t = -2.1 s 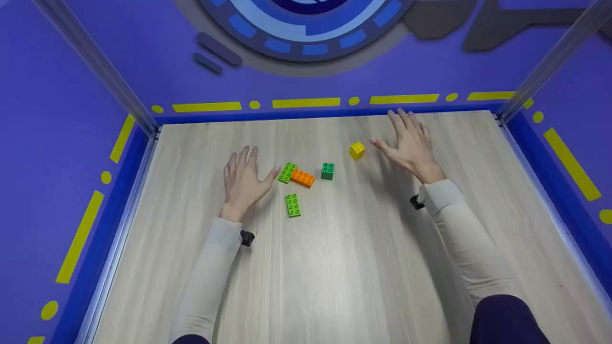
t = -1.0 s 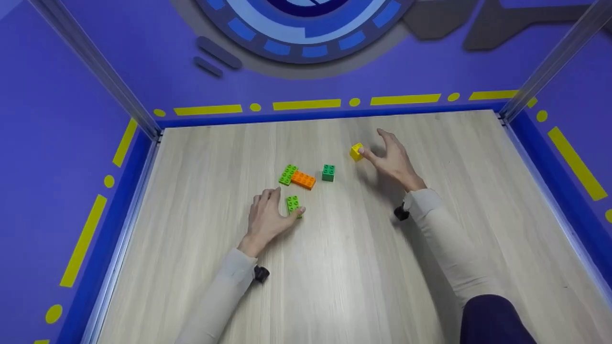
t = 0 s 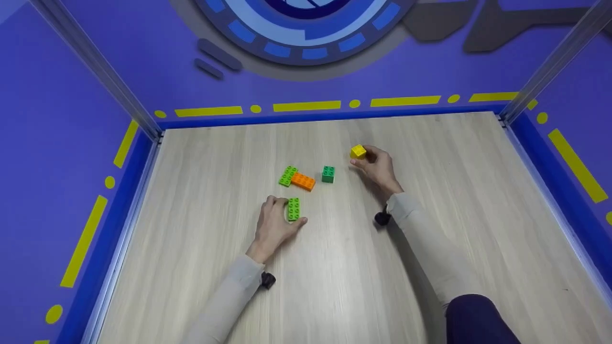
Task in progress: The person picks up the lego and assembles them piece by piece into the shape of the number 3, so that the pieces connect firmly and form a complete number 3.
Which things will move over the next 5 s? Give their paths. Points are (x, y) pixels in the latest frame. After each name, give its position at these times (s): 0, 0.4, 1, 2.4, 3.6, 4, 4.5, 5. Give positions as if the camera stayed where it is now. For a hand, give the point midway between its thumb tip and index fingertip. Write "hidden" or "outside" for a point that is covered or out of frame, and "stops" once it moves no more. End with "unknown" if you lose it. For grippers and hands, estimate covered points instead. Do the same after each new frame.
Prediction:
light green flat lego plate: (294, 209) (294, 207) (295, 207) (301, 210) (311, 213) (318, 214) (324, 216) (326, 216)
yellow square lego brick: (359, 152) (358, 151) (360, 151) (367, 160) (360, 172) (355, 178) (351, 183) (346, 189)
left hand: (301, 213) (298, 214) (297, 213) (302, 214) (314, 216) (320, 218) (327, 220) (329, 219)
right hand: (361, 157) (360, 156) (361, 154) (371, 161) (364, 175) (358, 182) (354, 187) (349, 192)

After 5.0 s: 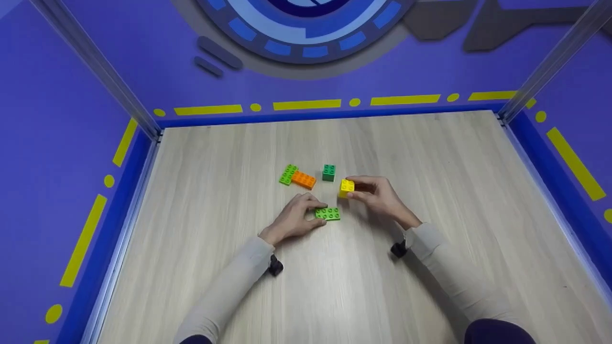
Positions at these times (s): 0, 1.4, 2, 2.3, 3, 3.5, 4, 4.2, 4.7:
yellow square lego brick: (347, 187) (340, 206) (338, 210) stops
right hand: (350, 190) (343, 208) (341, 212) (340, 214) (340, 215) stops

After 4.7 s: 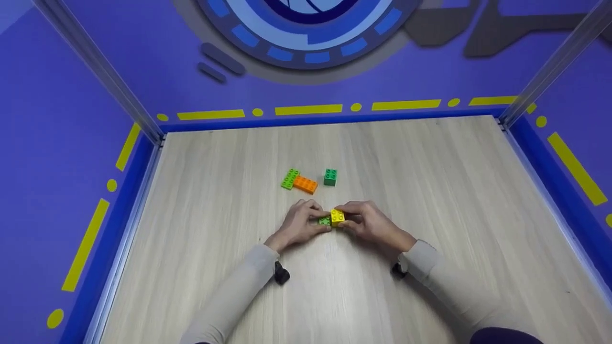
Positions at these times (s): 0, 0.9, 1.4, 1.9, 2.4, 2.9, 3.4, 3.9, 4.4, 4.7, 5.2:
left hand: (334, 223) (334, 224) (334, 224) (330, 219) (320, 201) (318, 188) stops

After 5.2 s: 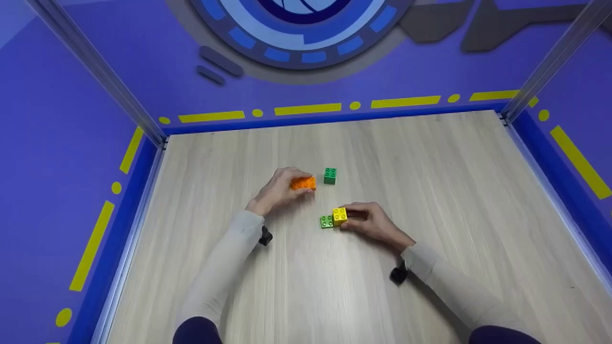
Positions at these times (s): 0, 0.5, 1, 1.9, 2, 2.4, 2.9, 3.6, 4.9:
orange rectangular lego brick: (303, 183) (303, 190) (305, 191) (313, 197) (314, 198) (319, 200) (321, 201) (326, 204) (331, 208)
left hand: (316, 187) (316, 194) (318, 196) (327, 203) (328, 204) (333, 205) (335, 206) (340, 209) (344, 213)

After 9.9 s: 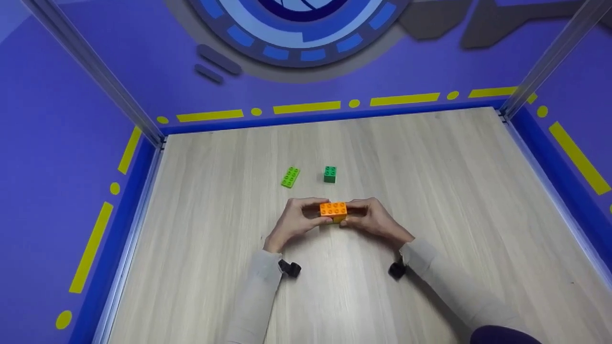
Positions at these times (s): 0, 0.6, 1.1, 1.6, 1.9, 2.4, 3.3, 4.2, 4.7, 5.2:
right hand: (343, 217) (342, 218) (349, 215) (352, 199) (349, 191) (342, 181) (332, 174) stops

